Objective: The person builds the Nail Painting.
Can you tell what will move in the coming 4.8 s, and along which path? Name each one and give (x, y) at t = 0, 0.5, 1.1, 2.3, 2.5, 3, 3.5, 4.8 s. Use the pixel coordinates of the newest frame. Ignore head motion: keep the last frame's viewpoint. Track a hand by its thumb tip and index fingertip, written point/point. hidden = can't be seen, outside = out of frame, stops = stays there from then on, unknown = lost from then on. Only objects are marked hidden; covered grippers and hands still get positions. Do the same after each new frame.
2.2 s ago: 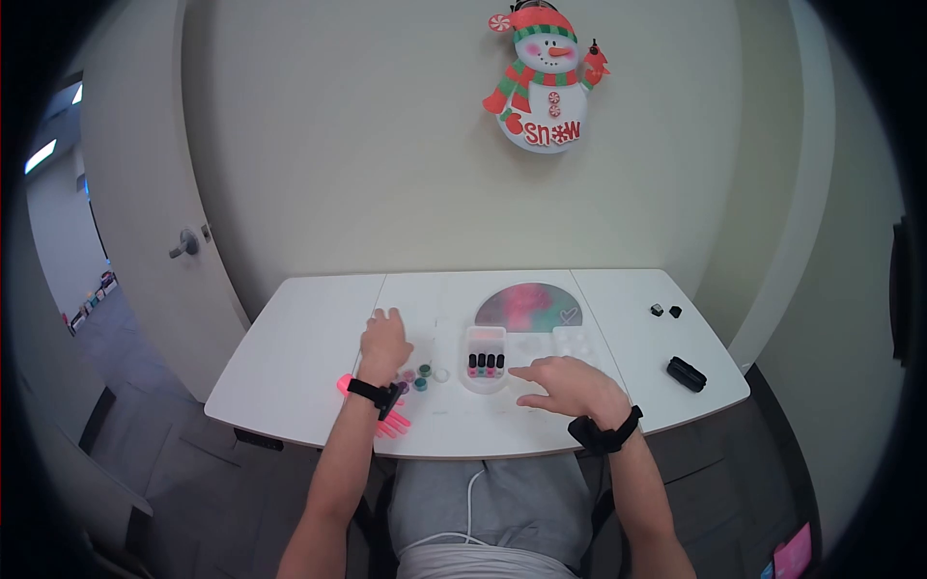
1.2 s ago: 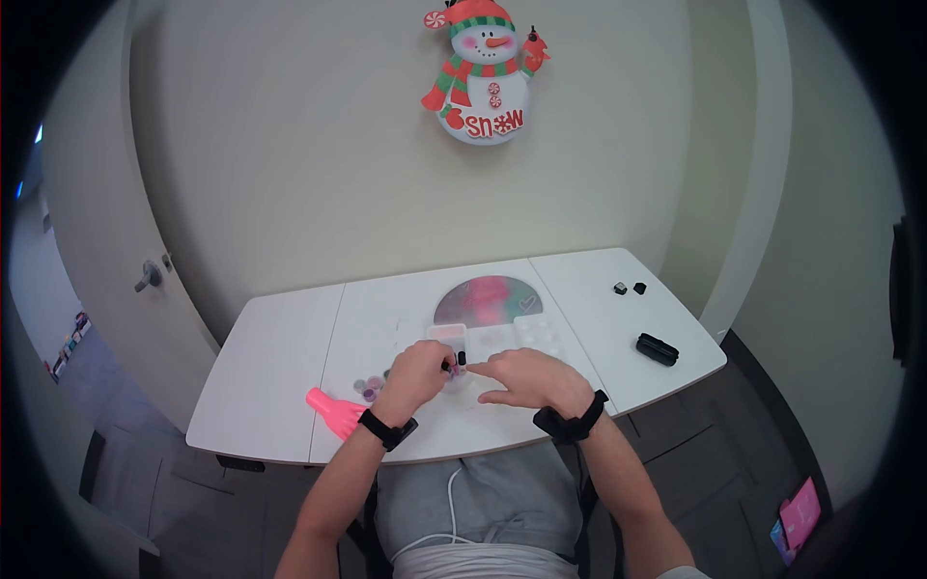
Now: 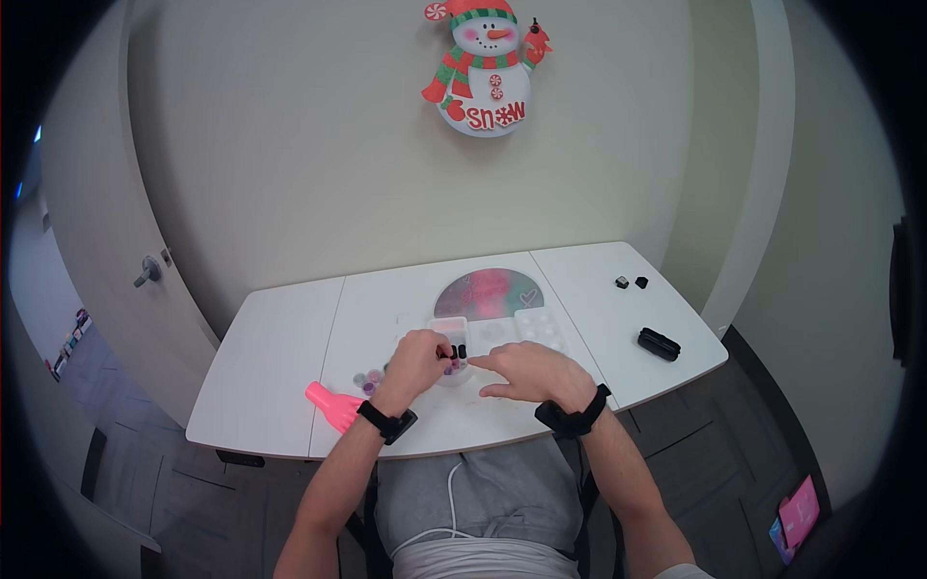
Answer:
silver glitter jar: (359, 379) (359, 379) hidden (373, 347) (419, 353) (520, 334) hidden hidden
left hand: (445, 359)/(446, 351) (443, 355)/(450, 348) (387, 341)/(385, 327) (373, 352)/(367, 343) (427, 361)/(419, 348) (517, 340)/(512, 327) (515, 337)/(517, 333) (374, 388)/(366, 376)
right hand: (483, 391)/(476, 361) (484, 391)/(475, 359) (486, 388)/(477, 358) (513, 384)/(522, 355) (507, 400)/(515, 367) (524, 434)/(495, 385) (521, 429)/(499, 383) (520, 353)/(508, 338)

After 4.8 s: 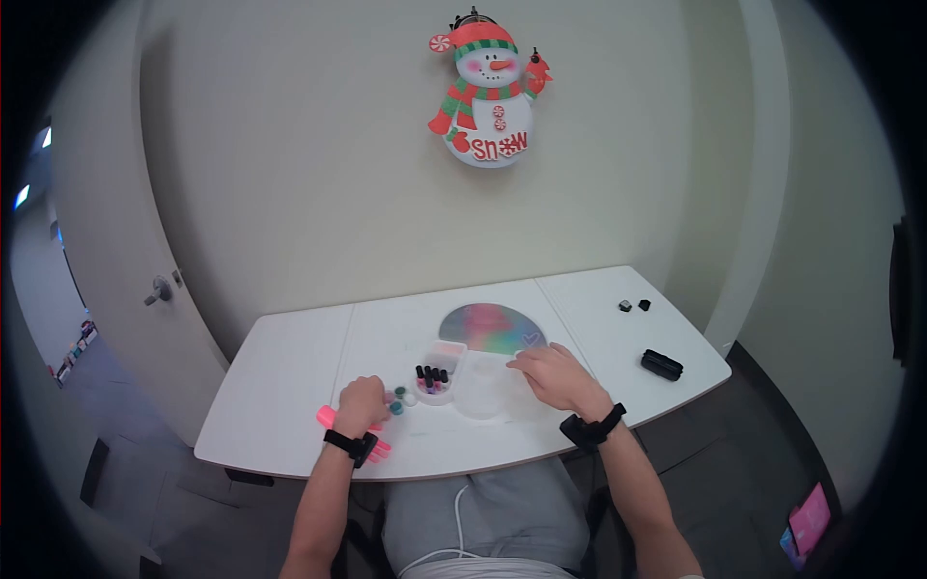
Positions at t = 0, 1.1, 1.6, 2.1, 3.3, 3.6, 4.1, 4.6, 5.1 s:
pink glitter jar: (387, 398) (387, 398) (387, 398) (385, 398) (508, 391) stops
teal glitter jar: (395, 407) (395, 407) (395, 407) (395, 407) hidden hidden (469, 386) (505, 375) (537, 365)
left hand: (385, 411)/(376, 400) (502, 390)/(521, 371) (375, 374)/(384, 364) (382, 397)/(379, 389) (457, 379)/(452, 373) (404, 404)/(391, 391) (464, 393)/(459, 378) (537, 361)/(534, 355) (517, 370)/(524, 365)
right hand: (527, 376)/(515, 362) (548, 382)/(528, 372) (553, 386)/(528, 370) (550, 388)/(526, 371) (539, 395)/(524, 372) (539, 394)/(523, 372) (553, 377)/(539, 363) stops

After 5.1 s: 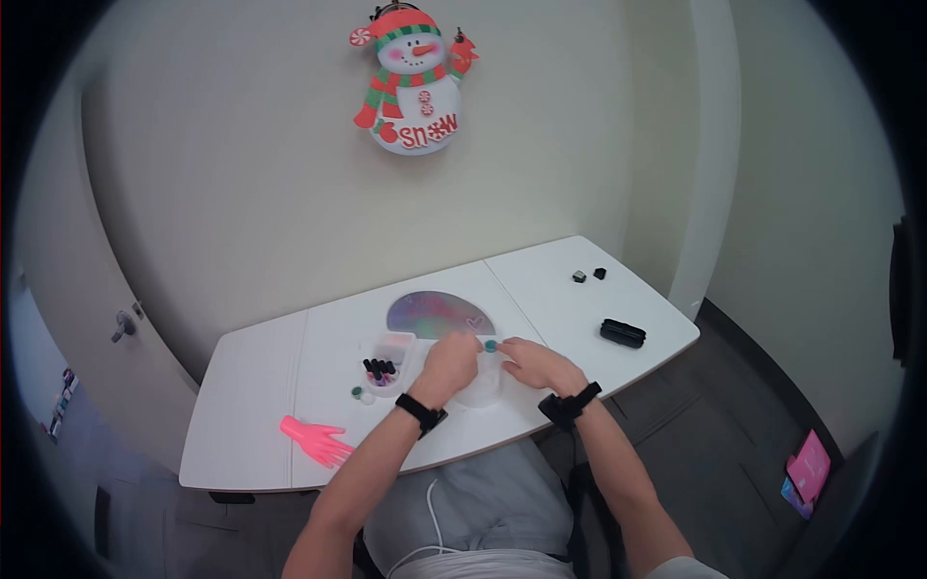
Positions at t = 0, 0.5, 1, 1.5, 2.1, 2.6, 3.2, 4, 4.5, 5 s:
green glitter jar: (356, 391) (356, 391) (361, 374) (482, 365) stops
white glitter jar: (366, 397) (366, 397) (366, 397) (366, 397) hidden hidden (464, 383) hidden hidden (479, 374)
left hand: (468, 356)/(475, 350) (340, 392)/(344, 384) (359, 384)/(350, 376) (480, 369)/(477, 356) (439, 371)/(442, 361) (367, 402)/(357, 388) (468, 389)/(469, 374) (467, 404)/(483, 384) (447, 452)/(460, 434) (442, 471)/(438, 471)
right hand: (503, 364)/(497, 347) (487, 376)/(480, 350) (484, 382)/(485, 343) (499, 381)/(495, 345) (502, 372)/(481, 354) (497, 354)/(480, 329) (495, 357)/(482, 336) (484, 363)/(474, 355) (472, 371)/(469, 357) (342, 423)/(345, 399)

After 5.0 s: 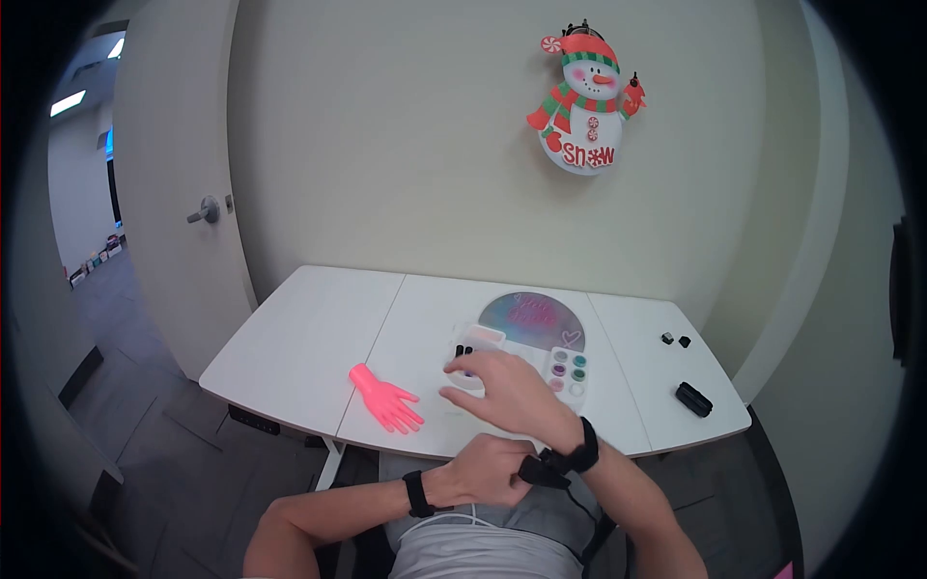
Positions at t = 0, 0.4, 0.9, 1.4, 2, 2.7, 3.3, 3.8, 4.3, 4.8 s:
pink practice hand: (385, 400) (385, 400) (388, 415) (491, 361) (533, 349) (532, 358) (531, 358) (529, 358) (531, 367) (536, 360)
left hand: (519, 468)/(515, 467) (467, 410)/(470, 414) (430, 347)/(420, 348) (459, 352)/(459, 347) (506, 436)/(512, 393) (511, 447)/(524, 403) (514, 436)/(519, 412) (517, 418)/(519, 400) (517, 426)/(522, 384) (525, 436)/(532, 400)
right hand: (451, 387)/(458, 366) (437, 400)/(433, 380) (379, 421)/(388, 390) (496, 404)/(507, 356) (526, 377)/(545, 353) (515, 380)/(546, 346) (510, 379)/(545, 344) (511, 382)/(548, 344) (517, 391)/(546, 350) (518, 372)/(548, 334)

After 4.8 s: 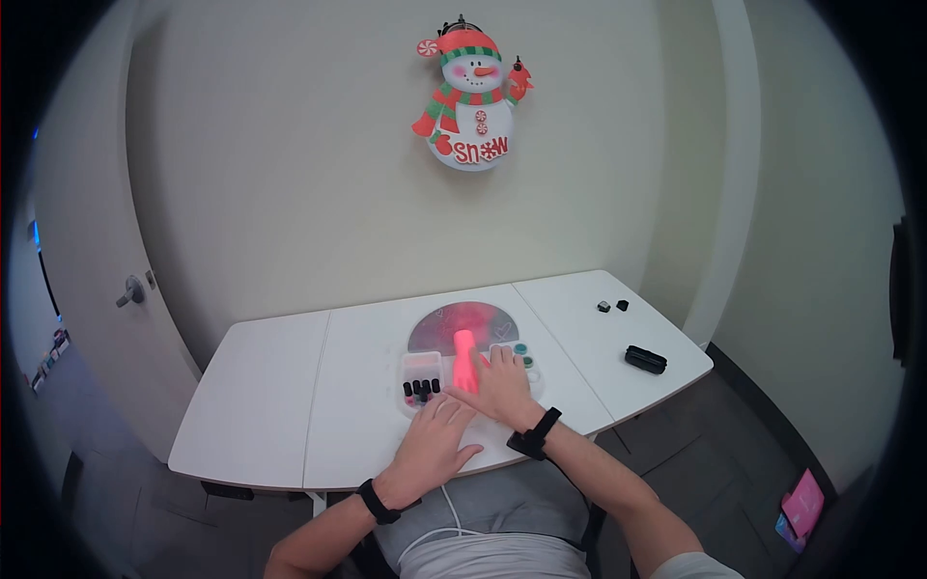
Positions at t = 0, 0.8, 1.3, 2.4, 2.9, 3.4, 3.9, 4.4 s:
left hand: (477, 444)/(473, 408) (498, 520)/(495, 506) (503, 511)/(498, 498) (503, 513)/(499, 496) (495, 511)/(497, 500) (496, 511)/(499, 500) (497, 510)/(498, 501) (503, 512)/(510, 482)
right hand: (455, 382)/(475, 338) (471, 512)/(466, 491) (472, 506)/(468, 485) (475, 510)/(471, 486) (474, 509)/(474, 490) (475, 509)/(475, 492) (476, 509)/(472, 492) (495, 489)/(492, 470)

